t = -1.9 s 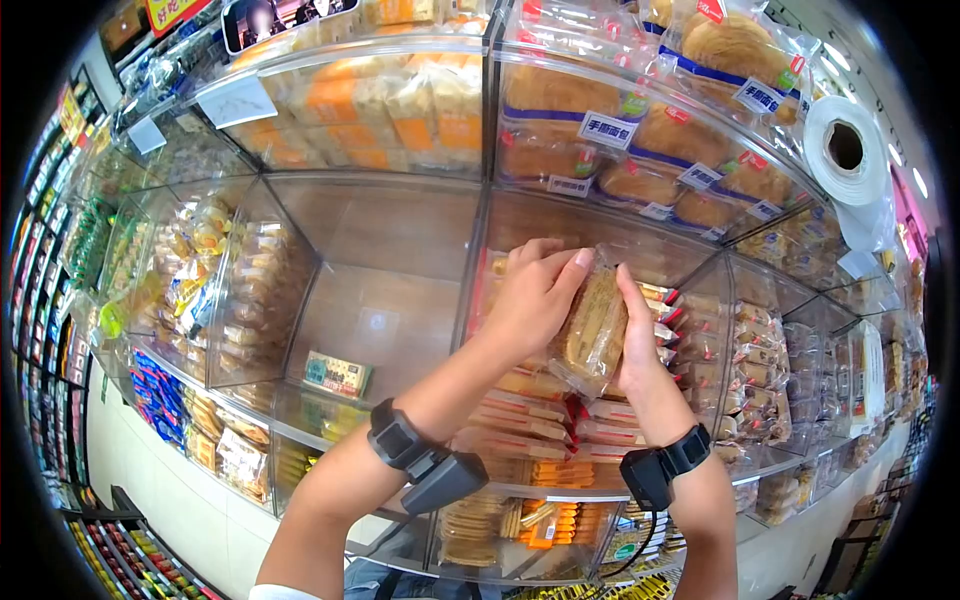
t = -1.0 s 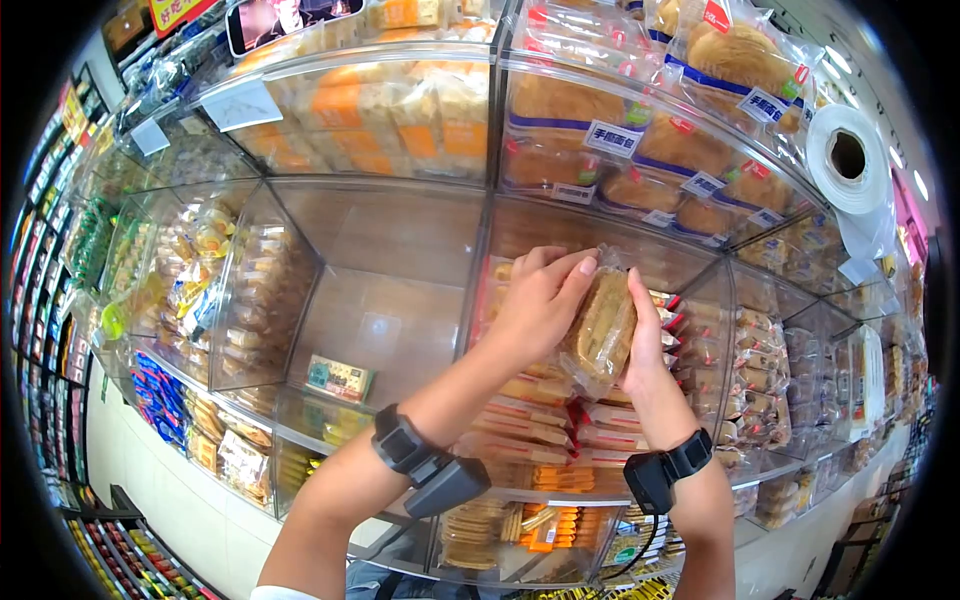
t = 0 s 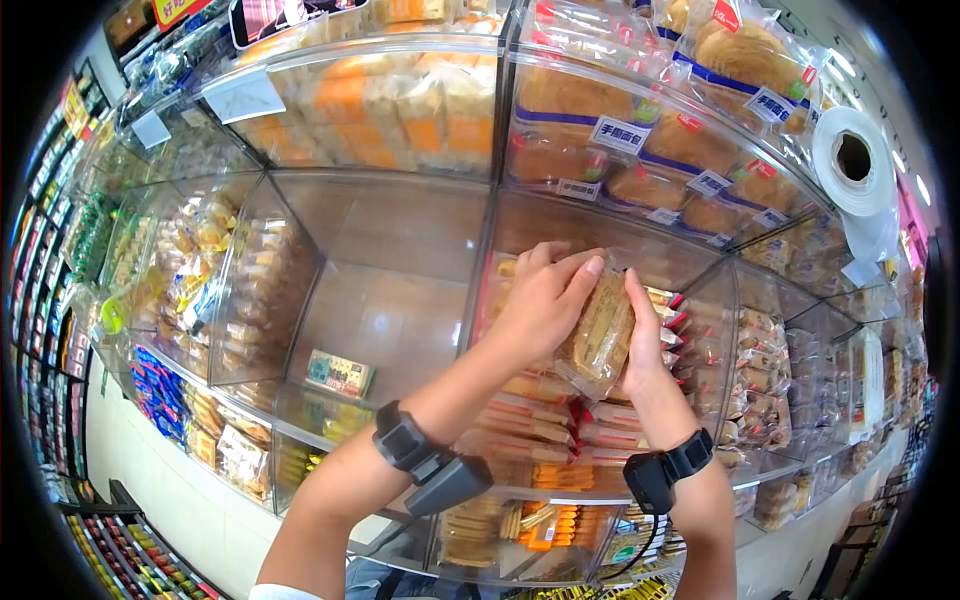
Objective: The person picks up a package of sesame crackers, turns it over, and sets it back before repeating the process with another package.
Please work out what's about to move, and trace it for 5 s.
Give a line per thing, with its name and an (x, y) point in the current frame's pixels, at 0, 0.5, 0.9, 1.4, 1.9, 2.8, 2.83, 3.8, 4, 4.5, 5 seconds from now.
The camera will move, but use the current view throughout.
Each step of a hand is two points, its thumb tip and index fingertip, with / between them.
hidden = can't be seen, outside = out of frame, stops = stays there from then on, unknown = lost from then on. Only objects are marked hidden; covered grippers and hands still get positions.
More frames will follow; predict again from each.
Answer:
stack of wrapped sesame cracker packs: (600, 328) (598, 332) (600, 330) (606, 323) (602, 328) (603, 326) (603, 324) (611, 292) (595, 269) (603, 272) (608, 267)

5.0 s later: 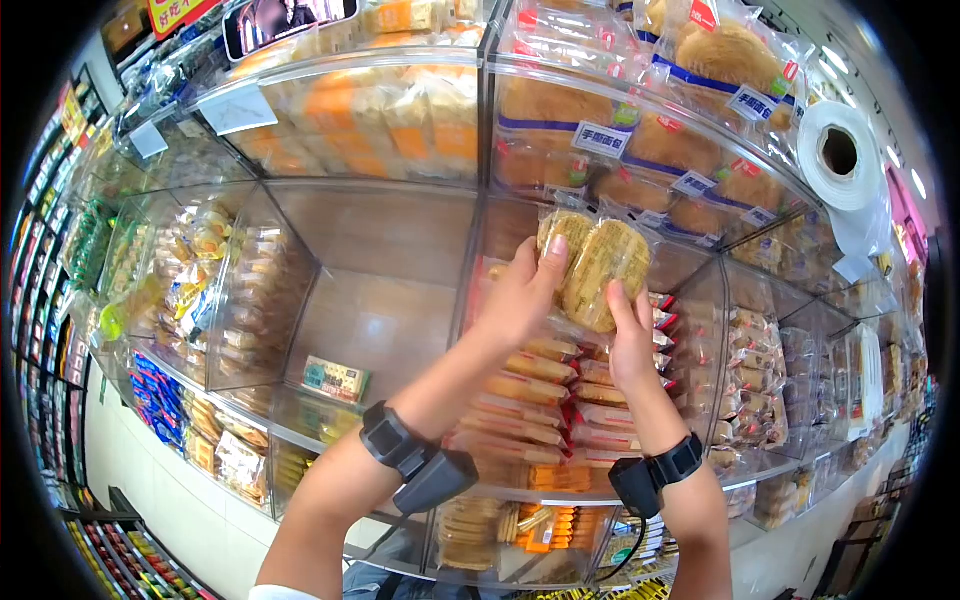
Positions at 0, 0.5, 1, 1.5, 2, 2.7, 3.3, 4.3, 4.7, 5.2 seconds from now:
stack of wrapped sesame cracker packs: (594, 270) (588, 267) (604, 274) (580, 278) (570, 276) (567, 276) (563, 270) (581, 283) (594, 304) (602, 316)
single wrapped sesame cracker pack: hidden hidden hidden (612, 285) (606, 289) (601, 294) (615, 282) (673, 284) stops
left hand: (562, 237)/(552, 243) (575, 243)/(568, 246) (561, 237)/(597, 251) (536, 230)/(550, 249) (567, 252)/(546, 252) (556, 253)/(542, 254) (552, 261)/(534, 250) (545, 261)/(535, 255) (572, 286)/(556, 279) (585, 309)/(565, 300)
right hand: (615, 279)/(610, 259) (644, 271)/(613, 251) (639, 276)/(600, 267) (626, 273)/(603, 267) (625, 276)/(605, 266) (619, 279)/(599, 268) (642, 269)/(617, 260) (686, 277)/(665, 265) stops

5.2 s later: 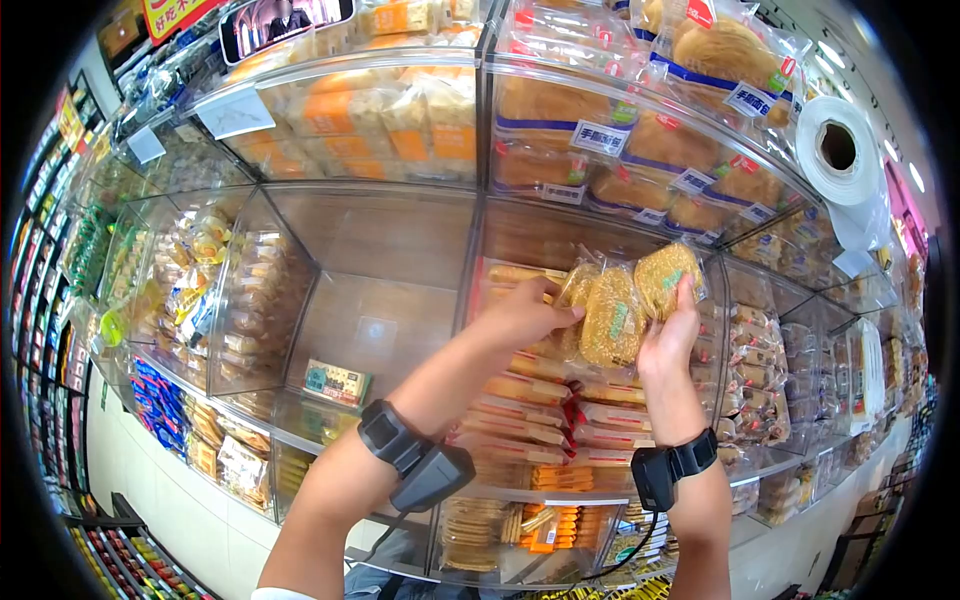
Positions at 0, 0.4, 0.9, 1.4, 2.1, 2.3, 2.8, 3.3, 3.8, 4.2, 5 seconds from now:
stack of wrapped sesame cracker packs: (603, 315) (598, 316) (575, 273) (567, 272) (591, 300) (594, 308) (586, 303) (587, 309) (598, 302) (581, 309) (467, 497)
single wrapped sesame cracker pack: (667, 280) (662, 278) (641, 280) (605, 289) hidden hidden hidden hidden hidden hidden hidden
left hand: (586, 308)/(565, 299) (593, 324)/(567, 298) (571, 293)/(542, 274) (574, 283)/(557, 279) (590, 302)/(556, 280) (596, 316)/(554, 281) (587, 308)/(551, 276) (601, 312)/(563, 251) (608, 331)/(560, 243) (605, 335)/(548, 250) (477, 543)/(422, 444)
right hand: (691, 275)/(669, 263) (685, 274)/(661, 263) (662, 267)/(640, 258) (622, 268)/(602, 268) (668, 257)/(613, 259) (673, 259)/(603, 265) (622, 277)/(596, 273) (597, 289)/(598, 270) (601, 291)/(607, 263) (599, 289)/(602, 261) (504, 579)/(587, 453)

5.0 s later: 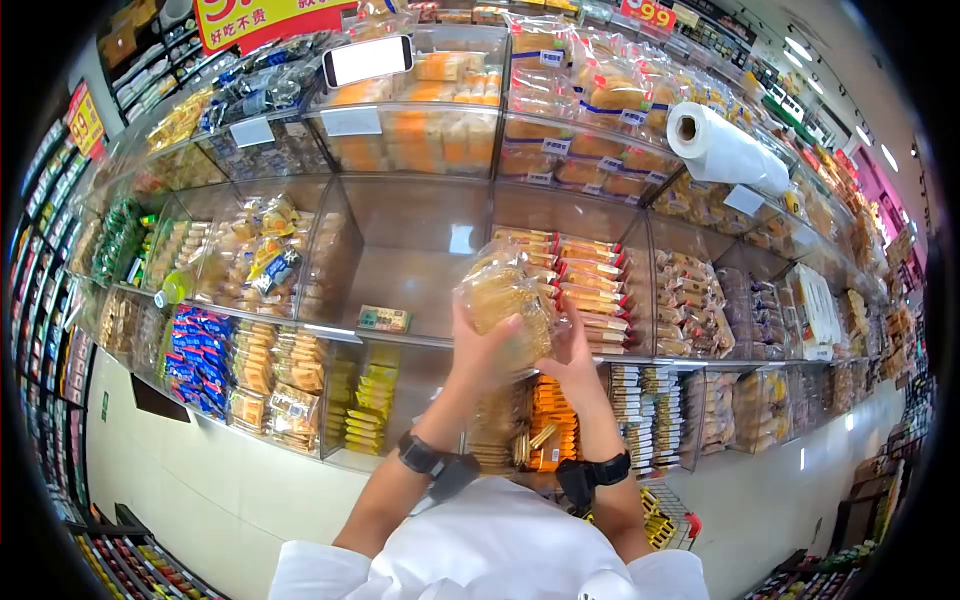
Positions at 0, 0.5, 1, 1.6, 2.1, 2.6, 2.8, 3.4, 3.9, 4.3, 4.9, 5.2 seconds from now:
stack of wrapped sesame cracker packs: (507, 309) (515, 330) (494, 326) (493, 329) (493, 328) (491, 326) (494, 326) (493, 324) (498, 325) (498, 320) (494, 322) (484, 323)
single wrapped sesame cracker pack: hidden hidden hidden hidden hidden hidden hidden hidden hidden (537, 320) (574, 286) (592, 275)
left hand: (518, 319)/(482, 283) (503, 350)/(451, 296) (482, 357)/(454, 283) (480, 351)/(452, 300) (479, 346)/(452, 305) (481, 347)/(448, 303) (481, 346)/(448, 302) (484, 346)/(450, 301) (461, 322)/(453, 296) (468, 327)/(453, 312) (470, 328)/(450, 312) (458, 326)/(441, 308)
right hand: (533, 362)/(565, 297) (537, 364)/(566, 317) (505, 361)/(539, 298) (508, 368)/(536, 309) (510, 363)/(538, 314) (512, 361)/(538, 309) (513, 358)/(539, 315) (510, 361)/(526, 334) (515, 354)/(525, 335) (553, 331)/(557, 339) (594, 289)/(573, 288) (592, 283)/(577, 291)

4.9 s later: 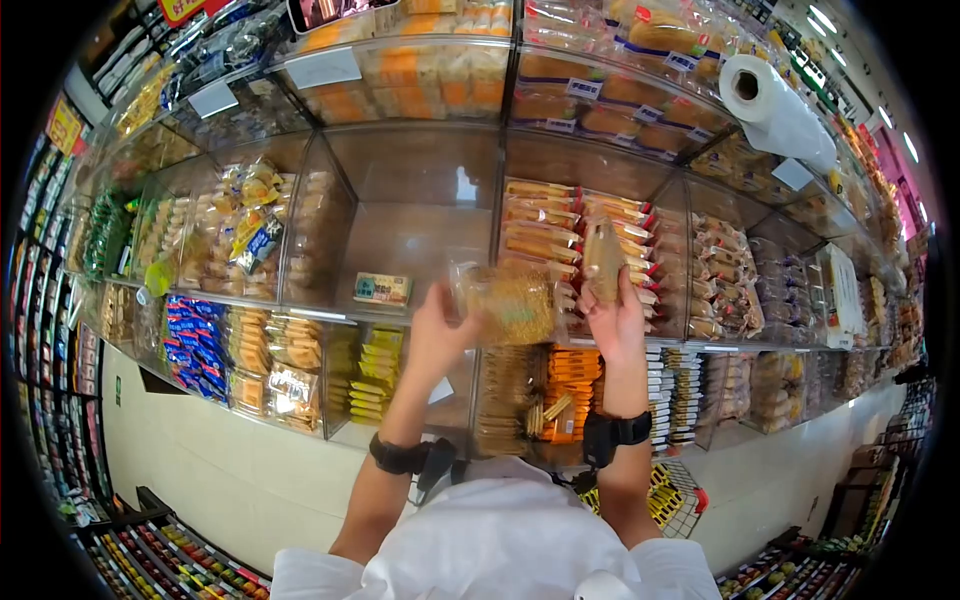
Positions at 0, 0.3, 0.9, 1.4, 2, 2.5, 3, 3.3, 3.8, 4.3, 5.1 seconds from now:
stack of wrapped sesame cracker packs: (507, 301) (496, 304) (428, 321) (410, 324) (410, 324) (414, 318) (425, 321) stops
single wrapped sesame cracker pack: (603, 261) (625, 249) (625, 248) (622, 246) (622, 247) (619, 247) (614, 249) (612, 246) (609, 246) (640, 255) (653, 264)
left hand: (478, 311)/(456, 289) (464, 310)/(444, 284) (386, 332)/(383, 311) (379, 342)/(365, 335) (391, 340)/(369, 332) (392, 342)/(346, 301) (421, 314)/(405, 276) (432, 305)/(408, 275) (437, 317)/(414, 292) (461, 317)/(420, 285) (461, 314)/(422, 290)
right hand: (627, 266)/(602, 263) (624, 258)/(606, 267) (624, 259)/(609, 265) (626, 261)/(609, 264) (627, 260)/(609, 267) (629, 257)/(608, 265) (627, 257)/(606, 266) (627, 257)/(604, 256) (626, 257)/(604, 256) (632, 265)/(613, 269) (642, 265)/(621, 284)

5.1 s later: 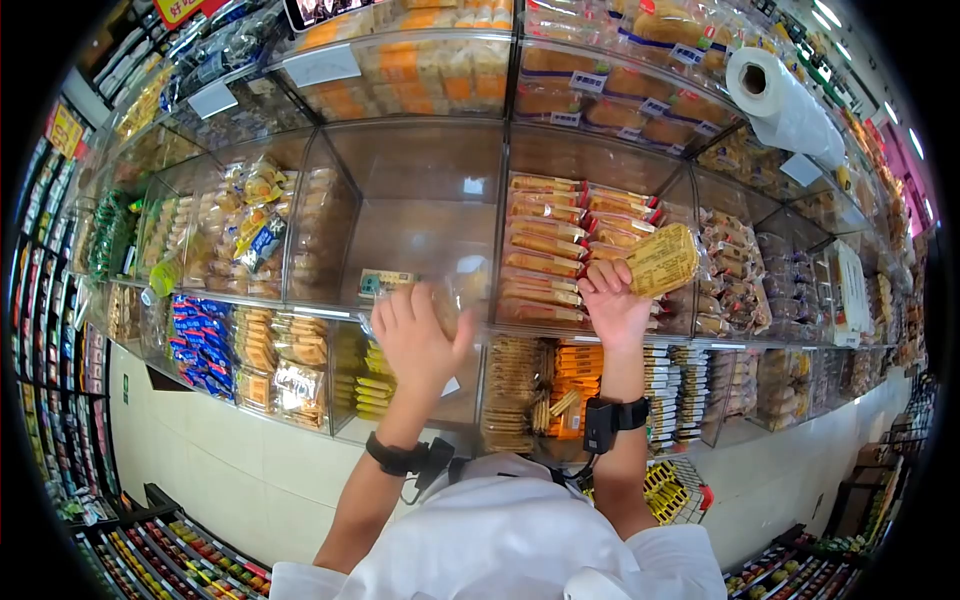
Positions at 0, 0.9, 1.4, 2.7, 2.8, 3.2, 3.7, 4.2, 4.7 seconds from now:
stack of wrapped sesame cracker packs: (427, 315) (429, 336) (429, 320) (425, 330) (425, 331) (422, 326) (428, 331) stops
left hand: (465, 313)/(425, 288) (467, 350)/(427, 323) (464, 312)/(433, 288) (462, 332)/(425, 306) (463, 334)/(425, 308) (463, 316)/(429, 292) (469, 333)/(436, 305) (475, 346)/(447, 311) (470, 346)/(440, 314)

